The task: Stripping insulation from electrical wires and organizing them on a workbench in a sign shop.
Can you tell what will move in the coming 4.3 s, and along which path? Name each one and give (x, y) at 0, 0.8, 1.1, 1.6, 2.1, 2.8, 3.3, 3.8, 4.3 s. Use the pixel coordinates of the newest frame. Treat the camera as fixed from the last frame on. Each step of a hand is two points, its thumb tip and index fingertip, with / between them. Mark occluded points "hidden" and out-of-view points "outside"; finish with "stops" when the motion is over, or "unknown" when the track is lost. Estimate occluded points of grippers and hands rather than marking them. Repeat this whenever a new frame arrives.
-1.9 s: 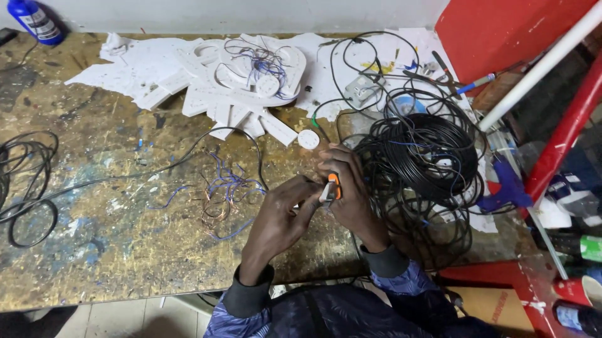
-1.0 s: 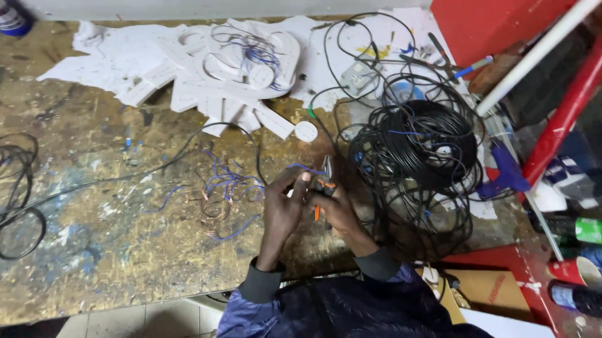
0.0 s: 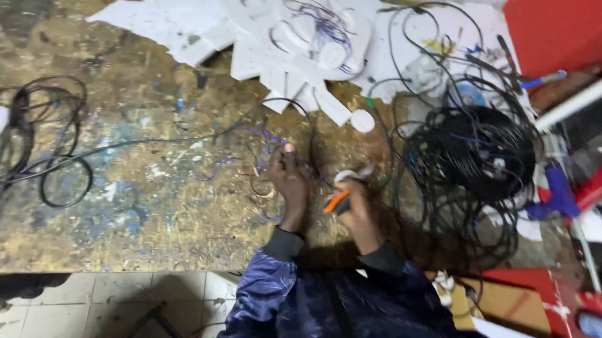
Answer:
orange-handled pliers: (344, 194) (334, 169) (347, 164) (343, 159) (341, 157) (327, 171) (319, 180) (323, 171) (349, 185)
short blue wire: (268, 137) (310, 129) (319, 129) (330, 153) (326, 154) (317, 148) (300, 138) (320, 134) (265, 121)
left hand: (288, 146)/(296, 156) (305, 148)/(301, 155) (310, 149)/(300, 163) (319, 168)/(313, 172) (317, 167)/(310, 173) (319, 147)/(323, 157) (300, 149)/(308, 153) (307, 144)/(314, 150) (260, 133)/(266, 142)
right hand: (336, 183)/(344, 186) (320, 173)/(326, 166) (336, 167)/(339, 146) (330, 164)/(329, 148) (327, 158)/(330, 156) (313, 184)/(313, 182) (306, 193)/(310, 181) (311, 179)/(309, 172) (343, 171)/(343, 175)

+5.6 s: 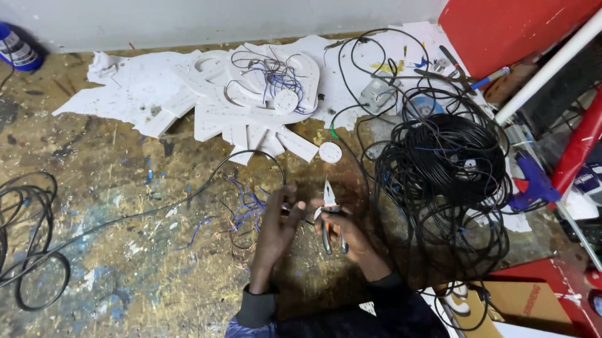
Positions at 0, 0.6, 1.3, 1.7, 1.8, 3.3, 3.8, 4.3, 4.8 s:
orange-handled pliers: (330, 212) (326, 168) (335, 185) (357, 199) (354, 200) (392, 196) (376, 195) (344, 204) (326, 235)
short brown wire: hidden hidden (305, 175) (329, 197) (331, 202) (384, 209) (372, 197) (333, 205) (310, 221)
left hand: (300, 203)/(295, 188) (305, 121)/(300, 111) (295, 163)/(303, 162) (323, 191)/(324, 187) (326, 196)/(326, 190) (394, 204)/(393, 203) (383, 198)/(383, 196) (341, 204)/(332, 230) (300, 219)/(310, 218)
right hand: (320, 214)/(319, 213) (313, 167)/(314, 165) (336, 183)/(337, 178) (337, 201)/(343, 194) (336, 203)/(339, 198) (382, 187)/(387, 183) (369, 196)/(375, 191) (341, 208)/(339, 194) (310, 250)/(305, 225)

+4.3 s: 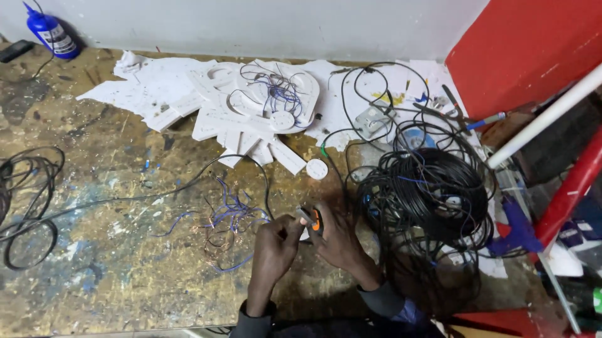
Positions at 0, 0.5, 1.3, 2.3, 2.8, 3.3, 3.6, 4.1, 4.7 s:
orange-handled pliers: (313, 221) (294, 248) (277, 231) (306, 227) (300, 205) (304, 185) (304, 184) (307, 189) (310, 189)
short brown wire: (300, 220) (278, 232) (259, 212) (262, 195) (286, 194) (293, 181) (293, 182) (296, 185) (296, 188)
left hand: (304, 219)/(292, 242) (264, 227)/(275, 228) (263, 207)/(272, 212) (256, 198)/(267, 202) (283, 191)/(289, 201) (283, 192)/(288, 201) (284, 194)/(288, 198) (288, 198)/(291, 198) (292, 198)/(291, 205)
right hand: (309, 224)/(311, 210) (276, 260)/(277, 236) (264, 239)/(259, 230) (295, 222)/(296, 209) (291, 214)/(295, 190) (291, 186)/(295, 175) (290, 187)/(292, 181) (292, 189)/(300, 179) (292, 188)/(298, 184)

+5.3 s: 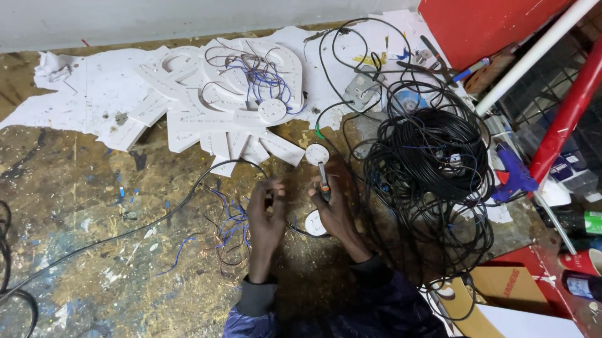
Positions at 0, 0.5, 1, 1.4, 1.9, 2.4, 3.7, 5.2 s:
orange-handled pliers: (325, 183) (316, 197) (308, 209) (307, 221) (318, 216) (340, 224) (348, 226) (365, 236)
short brown wire: (299, 184) (302, 195) (291, 198) (287, 198) (249, 207) (247, 208) hidden hidden
left hand: (281, 191)/(281, 184) (304, 203)/(310, 192) (283, 197)/(286, 201) (286, 200)/(297, 204) (252, 204)/(263, 207) (249, 210)/(254, 212) (291, 205)/(290, 196) (329, 231)/(315, 216)
right hand: (306, 191)/(309, 177) (306, 204)/(304, 197) (298, 230)/(297, 214) (286, 232)/(288, 222) (308, 209)/(306, 216) (329, 237)/(328, 206) (343, 223)/(328, 225) (359, 234)/(349, 224)

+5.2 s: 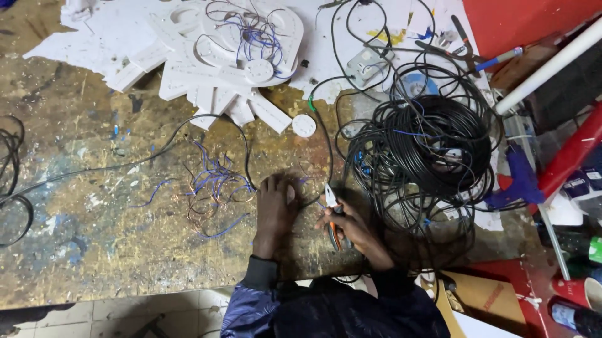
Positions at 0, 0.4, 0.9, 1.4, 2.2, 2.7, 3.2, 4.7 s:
orange-handled pliers: (334, 214) (320, 187) (337, 186) (347, 194) (332, 185) (329, 165) (311, 172) (304, 145)
white round junction box on black cable: (288, 193) (285, 197) (284, 194) (276, 202) stops
left hand: (301, 203)/(291, 186) (298, 204)/(286, 186) (299, 201)/(291, 188) (324, 213)/(322, 203) (319, 192)/(317, 176) (309, 181)/(308, 164) (295, 175)/(301, 166) (286, 40)/(280, 25)
right hand: (326, 211)/(323, 200) (310, 184)/(312, 169) (330, 181)/(335, 161) (339, 187)/(338, 178) (322, 181)/(324, 168) (322, 160)/(326, 149) (299, 186)/(307, 170) (293, 141)/(291, 138)

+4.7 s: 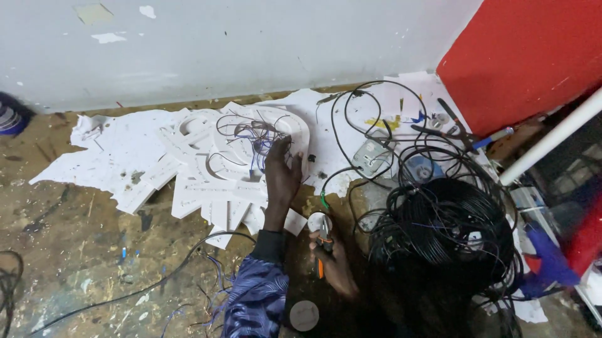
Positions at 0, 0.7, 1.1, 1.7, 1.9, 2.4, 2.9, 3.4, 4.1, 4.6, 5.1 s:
orange-handled pliers: (323, 246) (337, 270) (344, 282) (293, 309) (287, 314) (289, 319) (290, 313) (281, 302) (290, 296) (304, 274) (306, 279)
short brown wire: hidden (299, 260) (312, 294) (276, 318) (268, 319) (275, 324) (276, 319) (265, 306) (260, 280) (239, 258) (243, 249)
left hand: (298, 152)/(290, 138) (292, 263)/(289, 247) (296, 288)/(301, 278) (277, 334)/(280, 327) (270, 330)/(274, 324) (280, 336)/(279, 328) (273, 334)/(277, 321) (262, 314)/(253, 330) (250, 299)/(265, 303) (241, 271)/(255, 272) (244, 258)/(257, 255)
right hand: (312, 245)/(308, 238) (324, 274)/(321, 261) (330, 294)/(331, 272) (276, 325)/(276, 307) (271, 317)/(273, 311) (276, 331)/(280, 293) (277, 311)/(281, 294) (268, 309)/(267, 290) (275, 300)/(274, 271) (289, 274)/(298, 284) (306, 262)/(292, 257)

